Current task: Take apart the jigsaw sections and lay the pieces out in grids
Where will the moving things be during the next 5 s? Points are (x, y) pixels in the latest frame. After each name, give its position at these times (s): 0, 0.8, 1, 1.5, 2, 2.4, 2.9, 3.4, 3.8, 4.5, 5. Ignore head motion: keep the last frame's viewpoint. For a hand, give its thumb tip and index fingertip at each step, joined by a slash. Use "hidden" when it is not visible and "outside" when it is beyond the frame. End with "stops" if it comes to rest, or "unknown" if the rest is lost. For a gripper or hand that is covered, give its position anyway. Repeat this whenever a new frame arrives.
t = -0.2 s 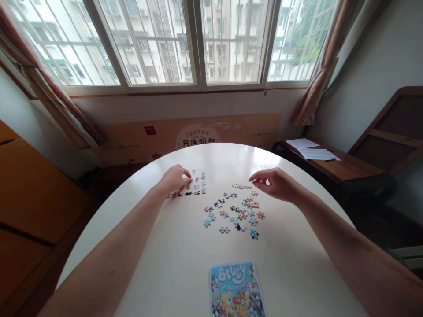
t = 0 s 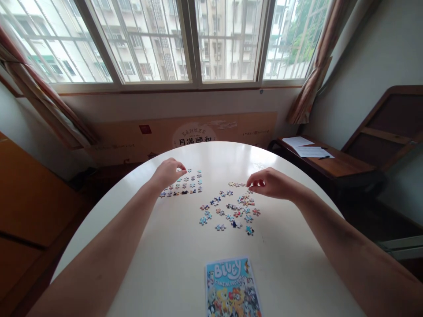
pale jigsaw piece: (231, 184) (231, 184) (231, 184) (231, 184) (231, 184) (231, 184) (223, 178) (213, 171) stops
cream patterned jigsaw piece: (237, 185) (237, 185) (237, 185) (237, 185) (237, 185) (237, 185) (237, 185) (237, 185) (237, 185) (237, 185) (228, 173)
left hand: (186, 171)/(185, 172) (219, 256)/(199, 262) (214, 262)/(195, 265) (207, 217)/(192, 226) (200, 212)/(203, 216) (204, 211)/(206, 215) (206, 214)/(207, 215) (204, 210)/(204, 215) (204, 211)/(204, 215) (203, 209)/(199, 217) (203, 209)/(199, 218)
right hand: (252, 189)/(248, 190) (257, 212)/(262, 206) (256, 214)/(262, 206) (249, 183)/(250, 185) (249, 184)/(243, 186) (245, 184)/(236, 183) (226, 181)/(220, 184) (215, 170)/(212, 169) (213, 171)/(212, 170) (233, 177)/(231, 177) (228, 175)/(226, 175)

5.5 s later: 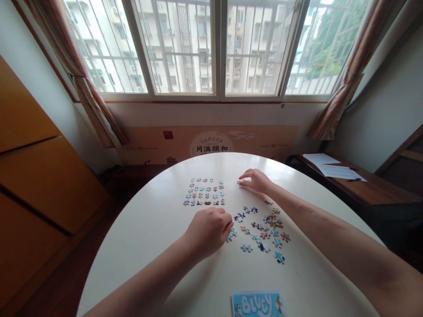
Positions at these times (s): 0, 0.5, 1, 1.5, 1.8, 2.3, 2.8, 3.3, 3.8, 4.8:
pinkish jigsaw piece: (268, 203) (268, 203) (268, 201) (252, 181) stops
blue and white jigsaw piece: (254, 210) (254, 210) (254, 210) (254, 210) (254, 210) (254, 210) (261, 195) (262, 184) (256, 182) (256, 182)
blue patterned jigsaw piece: (247, 210) (247, 210) (247, 210) (247, 210) (247, 210) (247, 210) (247, 210) (247, 210) (247, 210) (268, 191)
right hand: (241, 183)/(240, 181) (253, 177)/(251, 176) (268, 200)/(265, 200) (254, 179)/(251, 179) (252, 182)/(250, 182) (252, 193)/(249, 193) (264, 195)/(258, 198) (263, 186)/(260, 186) (257, 181)/(255, 182) (269, 191)/(265, 191)

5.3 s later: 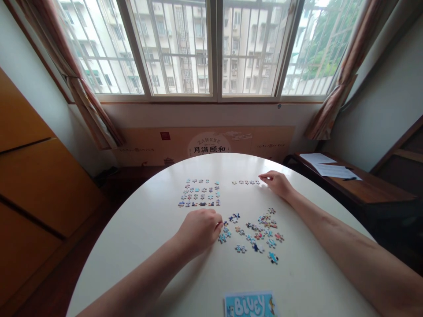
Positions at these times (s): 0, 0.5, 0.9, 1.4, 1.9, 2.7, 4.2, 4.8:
navy and light blue jigsaw piece: (237, 216) (236, 216) (238, 191) (235, 187) stops
right hand: (261, 179)/(258, 178) (241, 216)/(235, 219) (243, 192)/(235, 193) (244, 186)/(234, 184) (245, 184)/(233, 180) (252, 187)/(240, 183) (260, 180)/(249, 179) (265, 179)/(253, 176)

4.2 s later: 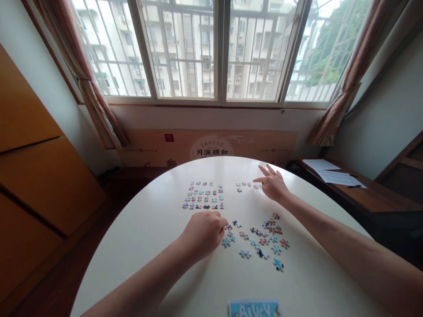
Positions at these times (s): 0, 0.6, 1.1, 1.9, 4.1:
right hand: (264, 184)/(253, 183) (269, 183)/(258, 180) (271, 187)/(261, 184) (247, 183)/(237, 184) (257, 190)/(245, 185)

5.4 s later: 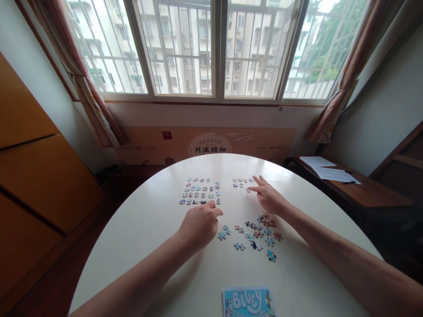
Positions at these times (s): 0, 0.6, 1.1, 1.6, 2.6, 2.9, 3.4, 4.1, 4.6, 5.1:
light blue jigsaw piece: (227, 230) (227, 230) (227, 230) (227, 230) (253, 194) (255, 188) stops
turquoise jigsaw piece: (222, 236) (222, 236) (222, 236) (222, 236) (222, 236) (222, 236) (222, 236) (228, 214) (249, 198) (254, 196)
left hand: (212, 219)/(222, 217) (213, 220)/(221, 221) (214, 219)/(222, 222) (215, 223)/(226, 228) (218, 219)/(229, 222) (218, 219)/(229, 223) (216, 225)/(227, 234) (219, 220)/(230, 212) (211, 215)/(220, 218) (211, 215)/(218, 218)
right hand: (258, 195)/(246, 189) (251, 191)/(244, 189) (254, 191)/(245, 187) (258, 192)/(245, 188) (263, 195)/(251, 197) (263, 190)/(253, 189) (263, 189)/(253, 187) (244, 211)/(228, 212) (258, 192)/(249, 198) (254, 198)/(253, 198)

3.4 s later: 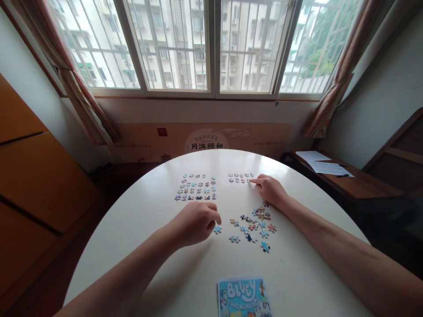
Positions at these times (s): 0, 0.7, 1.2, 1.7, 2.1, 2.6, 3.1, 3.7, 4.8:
turquoise jigsaw piece: (217, 230) (223, 208) (245, 193) (249, 191) (257, 182) (254, 181) hidden hidden hidden
orange and blue jigsaw piece: (235, 223) (235, 223) (235, 223) (235, 223) (235, 223) (235, 223) (235, 223) (234, 194) (232, 188)
pale blue jigsaw piece: (235, 239) (235, 239) (235, 239) (235, 239) (235, 239) (235, 239) (236, 239) (229, 230) (229, 229)
left hand: (210, 220)/(221, 228) (214, 214)/(225, 207) (206, 211)/(215, 213) (206, 210)/(213, 213) (206, 211)/(213, 214) (211, 215)/(221, 219) (218, 233)/(234, 245) (219, 233)/(222, 244) (220, 233)/(220, 243)
right hand: (258, 184)/(249, 182) (239, 206)/(224, 206) (253, 186)/(244, 192) (249, 192)/(248, 193) (260, 182)/(256, 183) (258, 182)/(254, 182) (251, 194)/(241, 197) (246, 194)/(232, 195) (244, 191)/(232, 188)

